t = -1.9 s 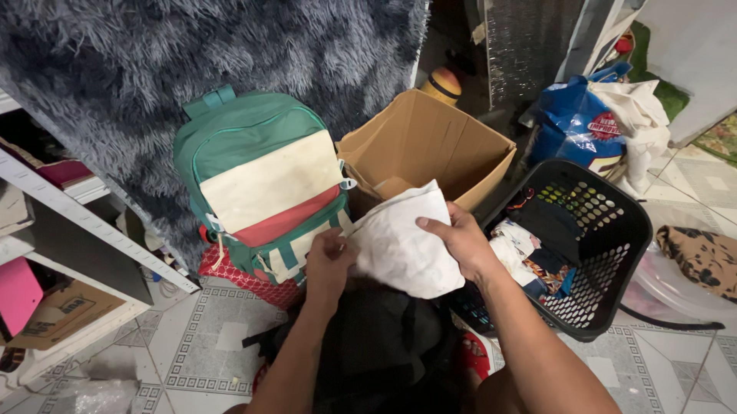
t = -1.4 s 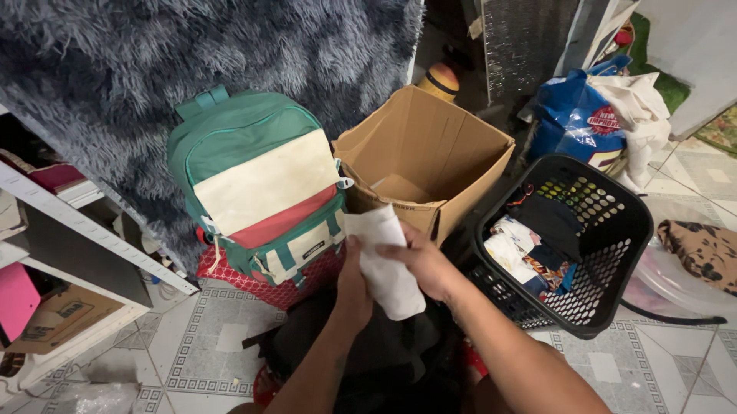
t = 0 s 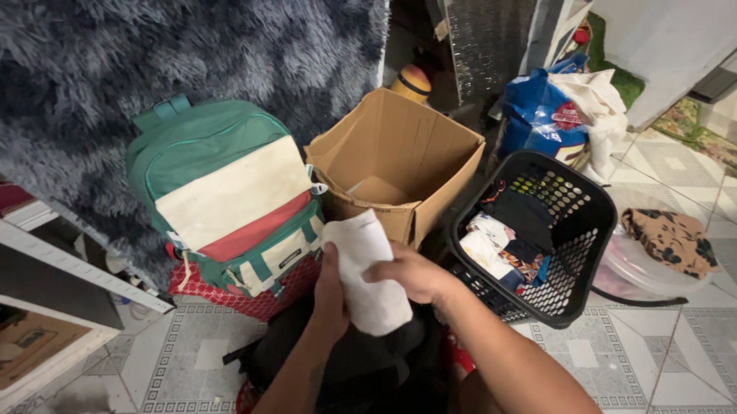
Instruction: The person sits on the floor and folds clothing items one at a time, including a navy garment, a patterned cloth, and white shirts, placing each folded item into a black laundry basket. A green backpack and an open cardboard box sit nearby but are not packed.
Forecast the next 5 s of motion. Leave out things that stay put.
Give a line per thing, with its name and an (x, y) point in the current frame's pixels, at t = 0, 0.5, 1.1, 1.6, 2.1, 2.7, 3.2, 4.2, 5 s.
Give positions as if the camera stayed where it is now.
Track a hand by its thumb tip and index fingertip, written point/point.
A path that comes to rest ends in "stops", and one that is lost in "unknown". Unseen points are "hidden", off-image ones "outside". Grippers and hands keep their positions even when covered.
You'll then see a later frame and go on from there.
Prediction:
white cloth: (366, 274) (377, 259) (385, 262) (417, 245) (581, 198) (524, 211) stops
black and grey backpack: (359, 362) (359, 362) (359, 362) (359, 362) (359, 362) (359, 362) (380, 349) (338, 357) (325, 340)
left hand: (328, 247)/(355, 241) (359, 248)/(346, 233) (376, 275)/(354, 229) (404, 265)/(392, 239) (570, 194)/(585, 165) (488, 249)/(489, 225) (366, 349)/(372, 318) (331, 344)/(333, 345) (320, 314)/(325, 291)
right hand: (369, 276)/(353, 253) (387, 252)/(378, 224) (399, 271)/(389, 231) (455, 245)/(454, 214) (622, 211)/(645, 192) (561, 217)/(569, 207) (404, 336)/(399, 335) (385, 292)/(371, 284) (351, 369)/(349, 360)

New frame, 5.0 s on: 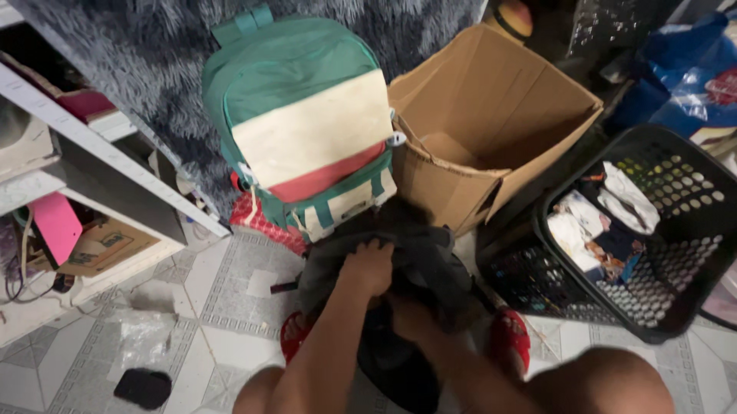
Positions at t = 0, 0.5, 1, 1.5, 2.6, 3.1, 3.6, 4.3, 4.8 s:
black and grey backpack: (389, 301) (388, 299) (402, 325) (419, 315) (419, 315) (419, 315) (405, 325) (395, 317) (397, 309)
small black rolled sock: hidden hidden (444, 262) (445, 226) (638, 245) hidden hidden hidden hidden
left hand: (382, 272)/(388, 248) (383, 267)/(390, 247) (407, 271)/(399, 254) (447, 263)/(442, 233) (568, 273)/(579, 231) (544, 289)/(549, 266) (411, 306)/(405, 298) (369, 290)/(375, 269) (379, 279)/(383, 253)
right hand: (398, 326)/(396, 317) (389, 320)/(386, 292) (449, 289)/(437, 261) (448, 221)/(439, 210) (642, 265)/(632, 229) (598, 261)/(576, 251) (438, 395)/(407, 382) (415, 274)/(404, 238) (397, 342)/(389, 306)

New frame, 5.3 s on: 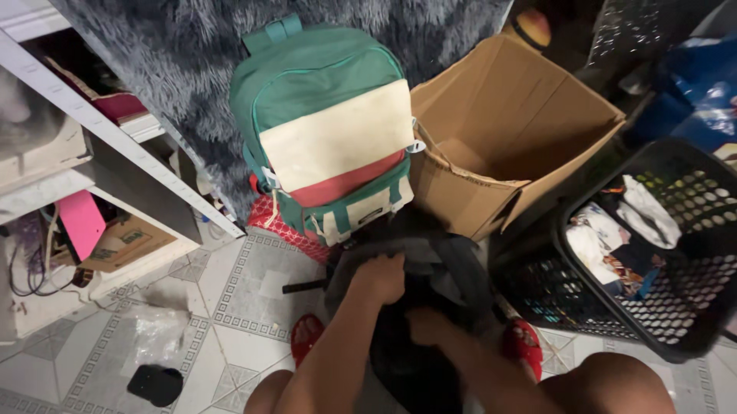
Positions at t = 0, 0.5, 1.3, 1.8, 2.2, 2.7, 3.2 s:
black and grey backpack: (409, 310) (434, 344) stops
black AIR 23 shirt: hidden (462, 270) (448, 224) (460, 242) (472, 212) (469, 236) (468, 231)
left hand: (395, 278)/(399, 256) (434, 236)/(433, 251) (455, 224)/(454, 198) (439, 205)/(438, 180) (462, 230)/(469, 222) (425, 206)/(431, 203) (414, 197)/(412, 197)
right hand: (411, 333)/(407, 322) (487, 253)/(464, 226) (488, 222)/(469, 206) (484, 278)/(467, 256) (470, 235)/(472, 200) (528, 205)/(510, 205) (536, 188)/(520, 189)

